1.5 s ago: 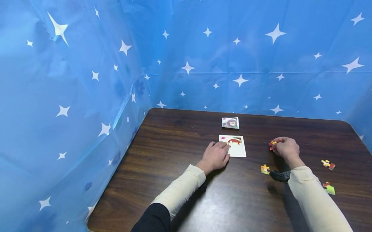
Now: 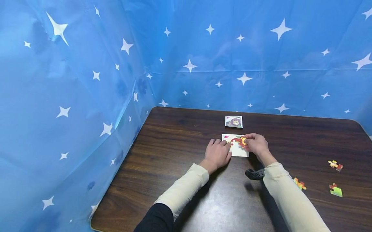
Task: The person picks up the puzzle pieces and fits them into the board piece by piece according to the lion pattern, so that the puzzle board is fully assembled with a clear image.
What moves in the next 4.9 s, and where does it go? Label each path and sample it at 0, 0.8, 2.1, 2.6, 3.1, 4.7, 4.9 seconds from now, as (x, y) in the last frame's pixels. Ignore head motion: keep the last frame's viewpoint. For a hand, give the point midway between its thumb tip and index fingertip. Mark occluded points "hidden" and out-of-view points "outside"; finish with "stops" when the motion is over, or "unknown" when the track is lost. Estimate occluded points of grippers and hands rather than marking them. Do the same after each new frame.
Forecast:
red and yellow lion mane puzzle piece: (243, 142) (241, 143) (235, 144) stops
left hand: (223, 146) (223, 145) (223, 146) (223, 147) (231, 147) stops

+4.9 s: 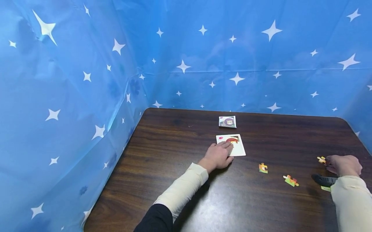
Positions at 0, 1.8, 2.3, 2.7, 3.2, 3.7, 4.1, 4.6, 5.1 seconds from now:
yellow, red and green lion face puzzle piece: hidden hidden (302, 145) (281, 139) (261, 138) (241, 141) (236, 143) stops

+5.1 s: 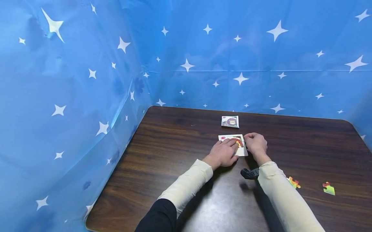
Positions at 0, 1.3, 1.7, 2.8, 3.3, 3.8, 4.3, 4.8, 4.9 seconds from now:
orange and green lion body puzzle piece: (265, 169) (265, 169) (265, 168) hidden (249, 153) (234, 148) (227, 148) stops
right hand: (238, 136) (259, 153) (259, 159) (258, 156) (242, 147) (227, 145) (222, 144) stops

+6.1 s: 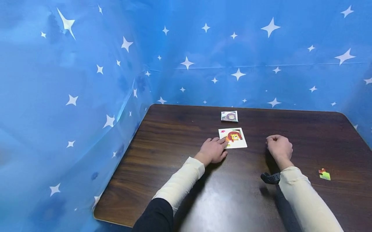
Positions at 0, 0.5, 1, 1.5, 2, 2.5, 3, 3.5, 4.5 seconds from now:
yellow, orange and green lion legs puzzle piece: (290, 170) (290, 170) (290, 170) (284, 161) (282, 159) (278, 156) (264, 147) (246, 143) (231, 142)
right hand: (259, 138) (289, 153) (279, 165) (276, 156) (277, 158) (270, 147) (254, 141) (239, 138) (226, 138)

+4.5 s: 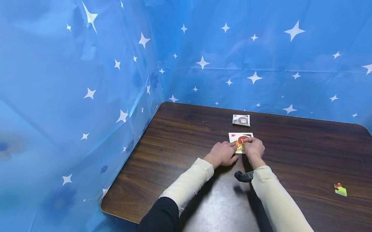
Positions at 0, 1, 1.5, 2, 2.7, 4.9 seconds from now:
lime green puzzle piece with red tip: (341, 189) (341, 189) (341, 189) (341, 189) (341, 189) (331, 185)
right hand: (237, 142) (239, 142) (240, 142) (242, 139) (274, 138) (320, 176)

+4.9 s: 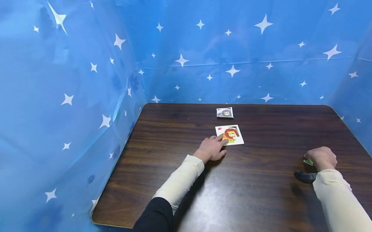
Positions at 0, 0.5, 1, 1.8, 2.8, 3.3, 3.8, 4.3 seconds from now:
lime green puzzle piece with red tip: (309, 161) (300, 157) (291, 148) (251, 137) (237, 138) stops
right hand: (299, 154) (290, 151) (281, 142) (243, 131) (230, 131) (231, 129) (235, 130) unknown

